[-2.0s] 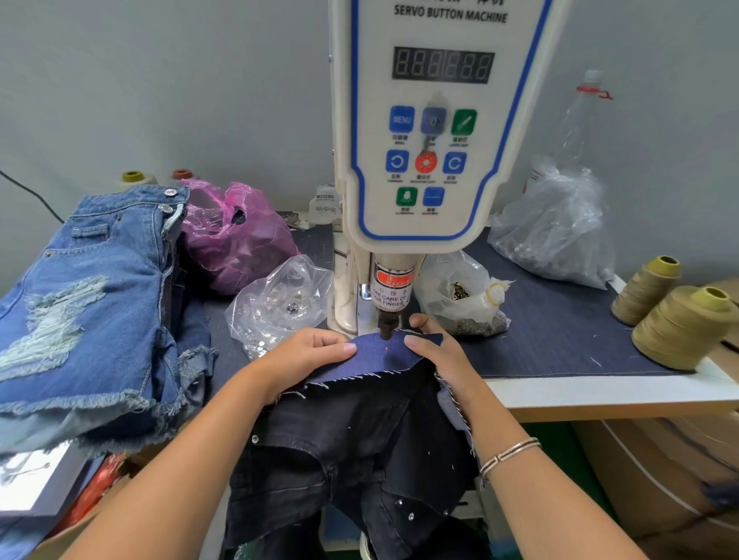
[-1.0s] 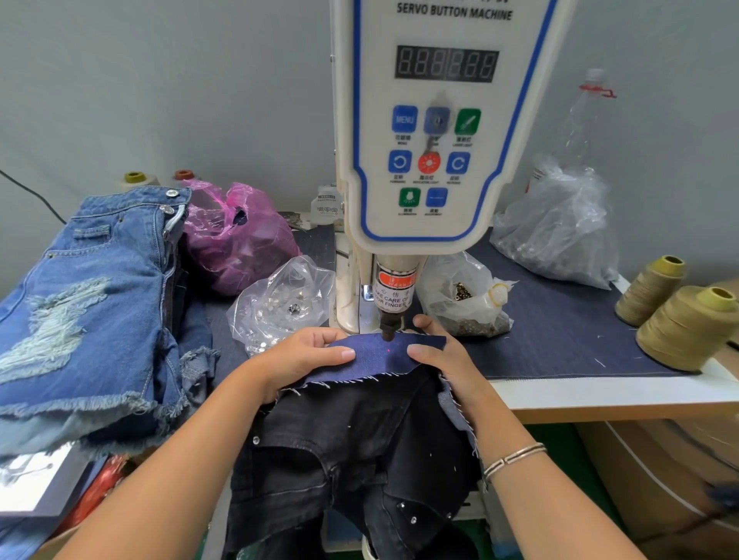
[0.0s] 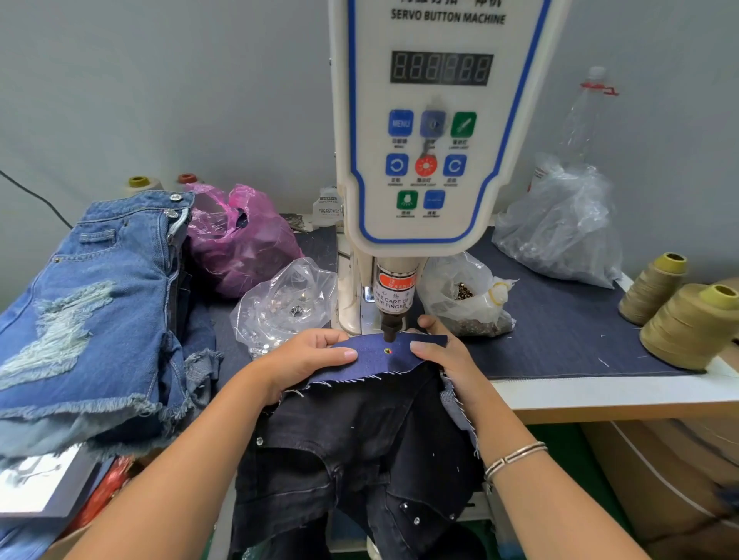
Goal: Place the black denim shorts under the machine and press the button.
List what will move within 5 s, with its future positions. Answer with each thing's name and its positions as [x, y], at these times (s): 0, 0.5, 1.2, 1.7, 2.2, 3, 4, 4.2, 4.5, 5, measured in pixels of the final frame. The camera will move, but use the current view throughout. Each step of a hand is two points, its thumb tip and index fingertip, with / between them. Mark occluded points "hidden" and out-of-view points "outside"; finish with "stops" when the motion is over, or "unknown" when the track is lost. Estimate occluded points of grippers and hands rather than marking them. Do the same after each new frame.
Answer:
black denim shorts with blue fabric strip: [361, 441] [362, 441] [362, 449] [361, 448] [362, 449] [363, 453] [359, 467] [358, 466] [314, 468] [326, 467]
left hand: [357, 355]/[357, 361] [359, 338]/[341, 359] [353, 341]/[338, 359] [356, 341]/[333, 356] [355, 341]/[332, 355] [357, 351]/[331, 365] [355, 360]/[328, 367] [356, 361]/[328, 366] [350, 365]/[338, 375] [338, 349]/[342, 327]
right hand: [412, 348]/[413, 325] [406, 355]/[405, 341] [461, 300]/[460, 290] [451, 300]/[451, 283] [451, 291]/[454, 287] [433, 303]/[432, 307] [392, 337]/[386, 344] [395, 339]/[387, 339] [349, 363]/[331, 352] [311, 308]/[305, 303]

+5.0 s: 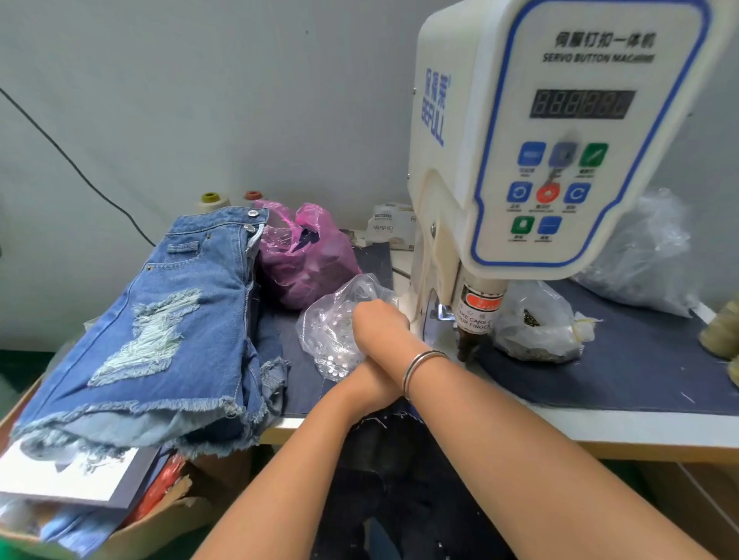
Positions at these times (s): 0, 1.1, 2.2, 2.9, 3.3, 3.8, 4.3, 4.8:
black denim shorts with blue fabric strip: [387, 485] [399, 485] [426, 493] [430, 487] [443, 503] [484, 488] [496, 467] [494, 460]
left hand: [399, 366]/[402, 343] [402, 369]/[413, 353] [426, 379]/[404, 387] [436, 389]/[407, 396] [471, 409]/[442, 418] [427, 403]/[410, 399] [427, 380]/[439, 374] [430, 369]/[437, 364]
right hand: [373, 323]/[365, 317] [369, 324]/[367, 327] [460, 367]/[464, 374] [468, 397]/[454, 386] [462, 434]/[454, 441] [521, 392]/[525, 397] [539, 363]/[522, 360] [539, 365]/[527, 363]

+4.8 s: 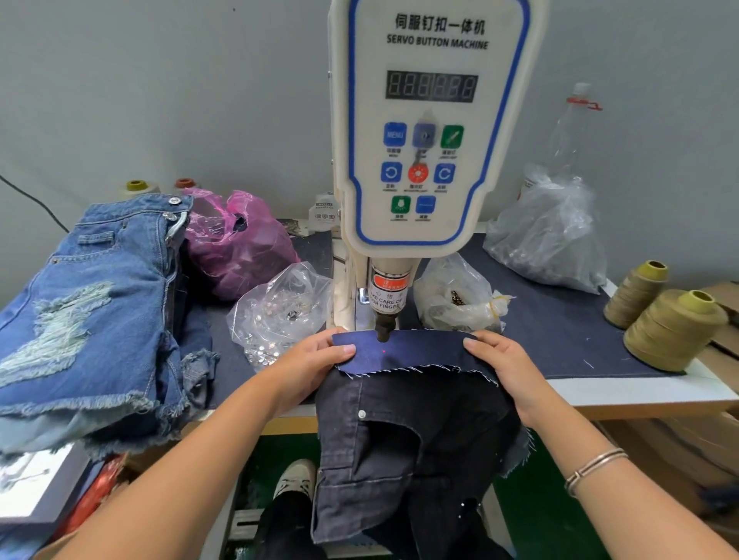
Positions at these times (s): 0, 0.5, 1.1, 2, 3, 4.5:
black denim shorts with blue fabric strip: [416, 433] [414, 435] [412, 436] [412, 436] [413, 459] [219, 405]
left hand: [356, 351]/[365, 347] [354, 357]/[363, 347] [354, 359]/[365, 347] [354, 356]/[366, 346] [358, 376]/[355, 383] [256, 198]/[249, 200]
right hand: [460, 342]/[448, 341] [461, 345]/[451, 347] [460, 346]/[451, 348] [462, 346]/[452, 346] [431, 385]/[435, 388] [261, 345]/[248, 335]

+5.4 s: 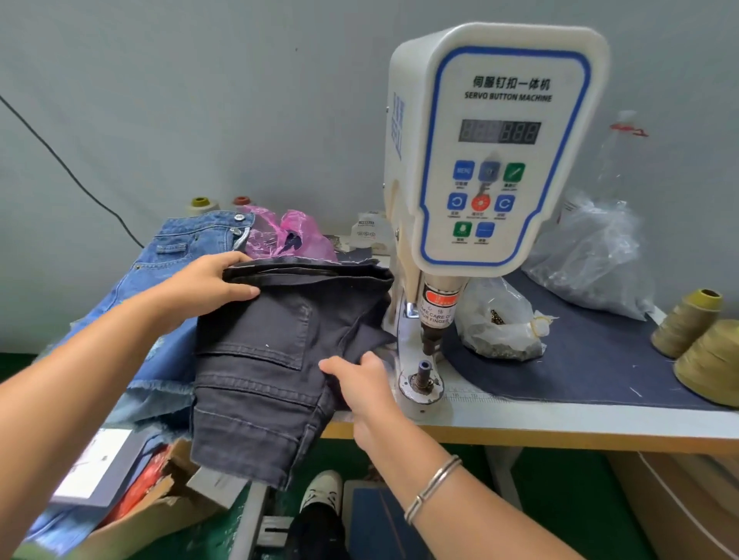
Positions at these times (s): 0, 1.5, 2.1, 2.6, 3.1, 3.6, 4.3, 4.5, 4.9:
black denim shorts with blue fabric strip: [283, 358] [213, 350] stops
small silver button part: hidden hidden hidden hidden hidden [340, 316] [429, 357] stops
left hand: [258, 291]/[262, 276] [313, 336]/[323, 320] [311, 339]/[323, 329] [310, 340]/[323, 331] [309, 341]/[326, 333] stops
right hand: [319, 362]/[337, 357] [354, 324]/[347, 321] [351, 326]/[341, 318] [353, 326]/[349, 321] [350, 326]/[348, 323] [336, 307]/[335, 316] [430, 354]/[429, 352] stops

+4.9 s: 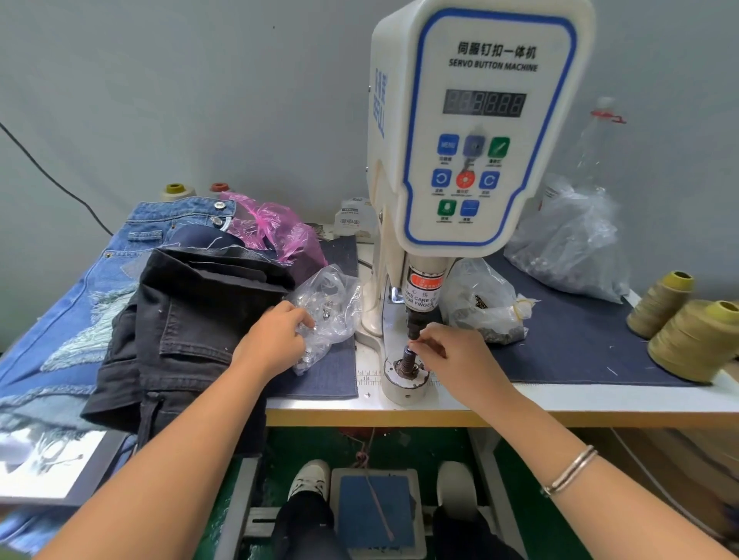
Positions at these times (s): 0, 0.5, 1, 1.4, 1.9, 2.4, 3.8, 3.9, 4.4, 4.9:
right hand: [411, 341]/[410, 336] [419, 347]/[410, 337] [490, 297]/[493, 302] [480, 310]/[480, 307] [480, 320]/[486, 314] [476, 319]/[481, 315] [486, 309]/[489, 325] [494, 306]/[492, 320] [414, 344]/[409, 352] [412, 342]/[400, 346]

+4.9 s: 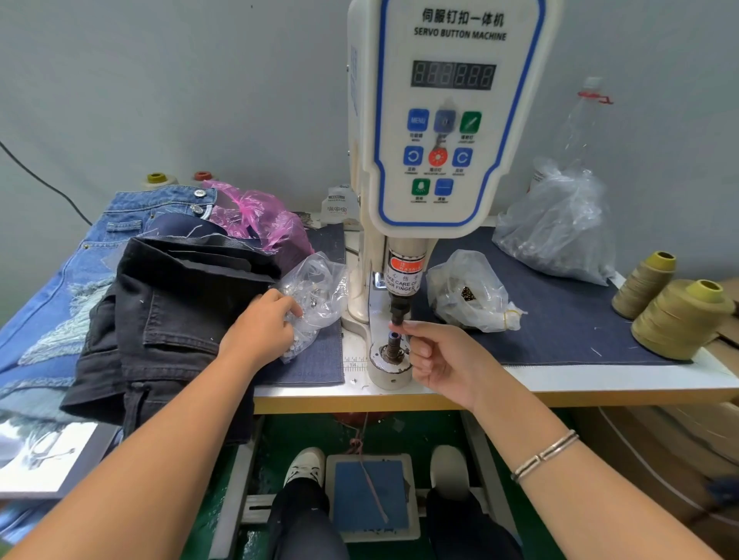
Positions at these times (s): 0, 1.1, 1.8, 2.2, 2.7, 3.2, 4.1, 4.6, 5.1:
black denim shorts with blue fabric strip: [174, 330] [166, 337] [284, 316] [266, 302] [241, 353] [361, 441] [410, 436] [370, 502] [385, 451]
left hand: [280, 318]/[299, 312] [221, 262]/[251, 247] [215, 232]/[199, 271] [217, 264]/[241, 220] [265, 294]/[313, 284] [326, 300]/[339, 281] [351, 358]/[346, 376] [413, 442]/[416, 451] [397, 370]/[395, 360]
right hand: [396, 327]/[385, 332] [196, 378]/[244, 326] [311, 324]/[336, 265] [299, 361]/[334, 282] [282, 357]/[350, 214] [400, 415]/[385, 377] [463, 469]/[445, 413] [489, 427]/[457, 358] [420, 374]/[398, 360]

